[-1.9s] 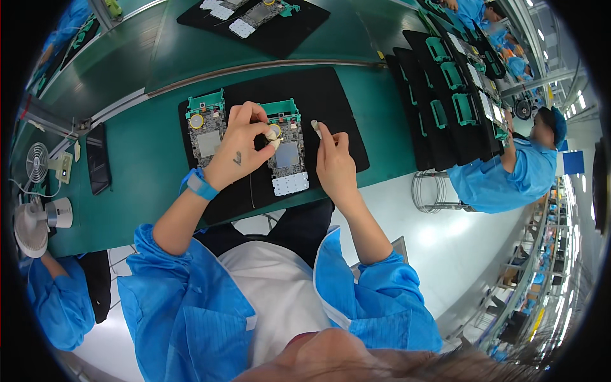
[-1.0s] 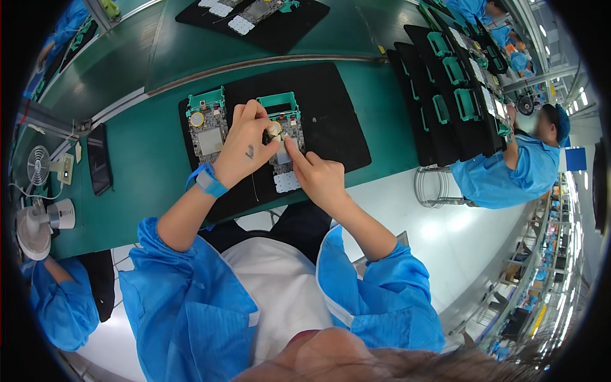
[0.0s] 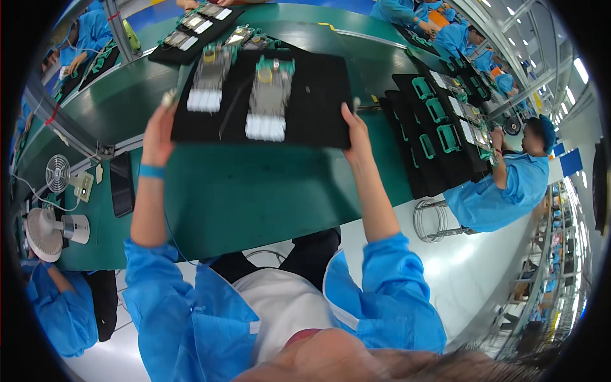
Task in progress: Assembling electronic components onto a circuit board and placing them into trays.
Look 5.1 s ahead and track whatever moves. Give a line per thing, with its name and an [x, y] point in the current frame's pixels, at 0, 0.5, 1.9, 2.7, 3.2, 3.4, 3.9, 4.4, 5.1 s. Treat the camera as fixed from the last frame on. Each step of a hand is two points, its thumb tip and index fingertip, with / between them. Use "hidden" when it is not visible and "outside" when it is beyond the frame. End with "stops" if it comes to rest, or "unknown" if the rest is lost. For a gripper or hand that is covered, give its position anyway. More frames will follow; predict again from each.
black foam tray: [263, 98] [250, 62] stops
black foam tray: [441, 119] [441, 119] [322, 161] [289, 176] stops
circuit board with green bracket: [211, 78] [218, 53] stops
circuit board with green bracket: [270, 97] [254, 50] stops
circuit board with green bracket: [464, 135] [464, 135] [291, 142] [268, 180] [269, 189] [279, 190] [271, 192] [260, 191] [261, 191]
circuit board with green bracket: [452, 108] [452, 108] [340, 159] [312, 161] stops
circuit board with green bracket: [436, 84] [436, 84] [373, 181] [338, 160] stops
small metal tool with taped tip: [355, 107] [304, 143] [407, 195] [288, 166] [284, 169] [279, 175] [279, 175] [281, 173] [267, 181]
left hand: [167, 102]/[173, 93] [232, 176]/[228, 158] [242, 154]/[246, 137] [243, 182]/[250, 172] [247, 188]/[244, 177] [257, 191]/[254, 176] [253, 185]/[252, 172] [249, 193]/[248, 184] [251, 190]/[248, 179]
right hand: [345, 103]/[333, 106] [300, 152]/[309, 144] [390, 194]/[386, 186] [281, 172]/[279, 177] [278, 175]/[276, 185] [277, 178]/[268, 186] [276, 179]/[271, 192] [275, 183]/[276, 172] [265, 186]/[266, 179]

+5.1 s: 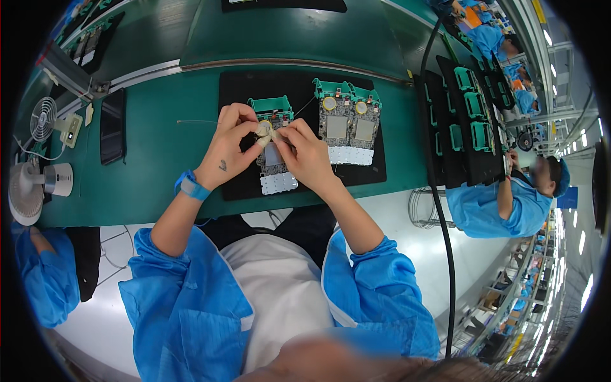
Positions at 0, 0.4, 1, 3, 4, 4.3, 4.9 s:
circuit board with green bracket: [274, 147] [275, 147] [275, 147] [234, 110] stops
circuit board with green bracket: [335, 122] [335, 122] [335, 122] [320, 148] [299, 141] stops
small metal tool with taped tip: [280, 137] [297, 128] [288, 132] [320, 127] [315, 134] [298, 137] [317, 128]
left hand: [259, 143]/[258, 131] [259, 144]/[259, 131] [261, 144]/[261, 133] [295, 137]/[307, 120] [283, 138]/[286, 126] stops
right hand: [276, 141]/[279, 133] [297, 136]/[301, 120] [297, 154]/[291, 134] [324, 137]/[306, 129] [309, 139]/[318, 119] [304, 143]/[302, 128] [311, 132]/[312, 125]

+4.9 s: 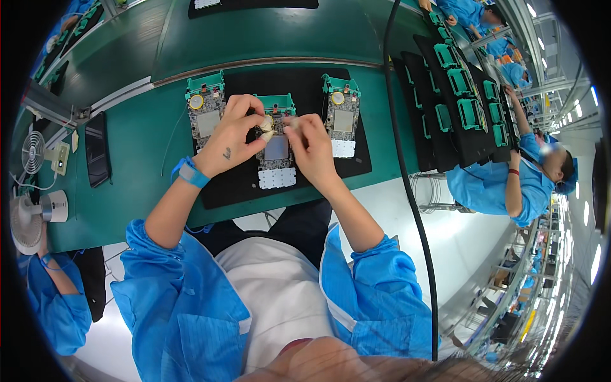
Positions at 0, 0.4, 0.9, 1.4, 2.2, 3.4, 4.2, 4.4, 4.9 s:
circuit board with green bracket: [276, 142] [277, 142] [277, 142] [277, 138] [266, 117] stops
circuit board with green bracket: [342, 117] [342, 117] [342, 117] [342, 117] [330, 140] [320, 136] [317, 137] [317, 136] [322, 132]
small metal tool with taped tip: [293, 125] [304, 126] [290, 129] [285, 141] [336, 122] [339, 117] [323, 131] [322, 133] [382, 139]
left hand: [263, 139]/[261, 126] [262, 138]/[258, 128] [261, 140]/[258, 129] [261, 135]/[260, 121] [315, 127]/[323, 112] [311, 132]/[309, 120] [309, 132]/[306, 119] [309, 133]/[306, 122] [226, 120]/[220, 102]
right hand: [287, 130]/[287, 123] [306, 140]/[306, 122] [298, 150]/[294, 130] [298, 152]/[296, 134] [334, 124]/[325, 136] [336, 127]/[338, 121] [330, 152]/[326, 132] [328, 153]/[322, 133] [371, 146]/[378, 143]

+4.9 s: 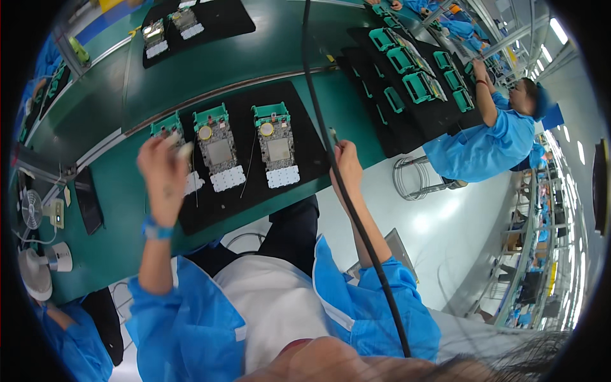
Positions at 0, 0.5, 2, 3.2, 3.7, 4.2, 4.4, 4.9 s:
black foam tray: [244, 155] [227, 142] [193, 60] stops
black foam tray: [403, 73] [403, 73] [339, 116] [236, 166] stops
circuit board with green bracket: [176, 153] [156, 138] [156, 44] [156, 44] [156, 44] hidden hidden hidden
circuit board with green bracket: [219, 148] [199, 132] [185, 42] [185, 42] [185, 42] [185, 42] [185, 42] hidden
circuit board with green bracket: [277, 146] [260, 129] [218, 44] stops
circuit board with green bracket: [425, 87] [425, 87] [332, 111] [202, 173] [204, 184] [196, 188] stops
circuit board with green bracket: [407, 60] [407, 60] [356, 89] [238, 139] stops
circuit board with green bracket: [389, 39] [389, 39] [369, 69] [263, 122] stops
small metal tool with taped tip: [335, 138] [318, 116] [307, 157] [220, 148] [232, 159] [203, 181] [203, 178] [224, 168]
left hand: [187, 157]/[177, 142] [140, 156]/[146, 147] [282, 127]/[280, 120] [186, 175]/[184, 159] [189, 190]/[180, 179] stops
right hand: [326, 147]/[332, 142] [302, 116]/[296, 122] [293, 158]/[290, 163] [217, 155]/[217, 163] [221, 171]/[221, 176] [209, 183]/[202, 176] [207, 182]/[203, 173] [237, 183]/[229, 164]

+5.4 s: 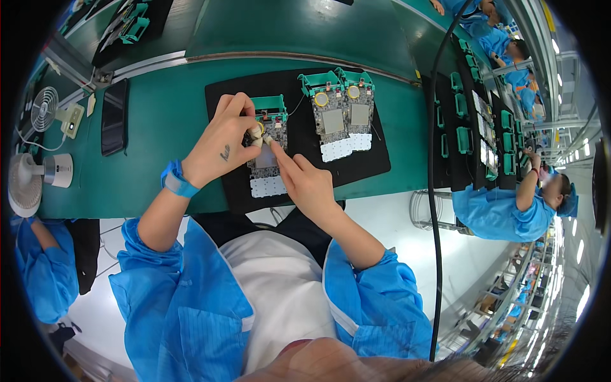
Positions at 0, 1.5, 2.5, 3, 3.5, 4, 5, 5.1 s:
circuit board with green bracket: [267, 147] [267, 147] [227, 122] stops
circuit board with green bracket: [329, 117] [326, 114] [316, 142] [304, 142] stops
small metal tool with taped tip: [270, 142] [344, 118] [341, 125] [311, 133] [318, 122] [324, 133] [314, 135] [309, 135]
left hand: [251, 147]/[249, 135] [270, 168]/[278, 147] [286, 129]/[292, 118] [283, 139]/[290, 129] [288, 137]/[289, 125] [288, 137]/[287, 127] stops
right hand: [285, 167]/[275, 143] [332, 126]/[351, 118] [326, 129]/[317, 136] [311, 140]/[315, 126] [317, 132]/[318, 124] [331, 151]/[331, 133] [318, 155]/[317, 134] [316, 157]/[314, 135]

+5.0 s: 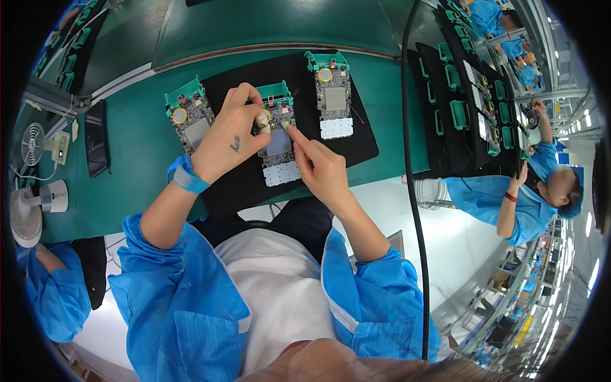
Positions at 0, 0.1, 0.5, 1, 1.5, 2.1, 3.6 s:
circuit board with green bracket: [278, 136] [277, 135] [278, 136] [271, 124] stops
circuit board with green bracket: [333, 95] [333, 95] [333, 95] [333, 95] [333, 95] [332, 95] [304, 118]
small metal tool with taped tip: [287, 127] [283, 128] [279, 131] [372, 113] [375, 90] [358, 89] [334, 98]
left hand: [260, 136]/[254, 124] [260, 136]/[254, 124] [261, 136]/[256, 126] [140, 109]/[120, 102] [110, 121]/[87, 117] [321, 171]/[325, 141] [114, 148]/[85, 155]
right hand: [296, 148]/[290, 125] [294, 150]/[287, 127] [292, 154]/[281, 133] [360, 121]/[366, 119] [363, 95]/[368, 93] [354, 94]/[351, 93] [328, 108]/[329, 97]

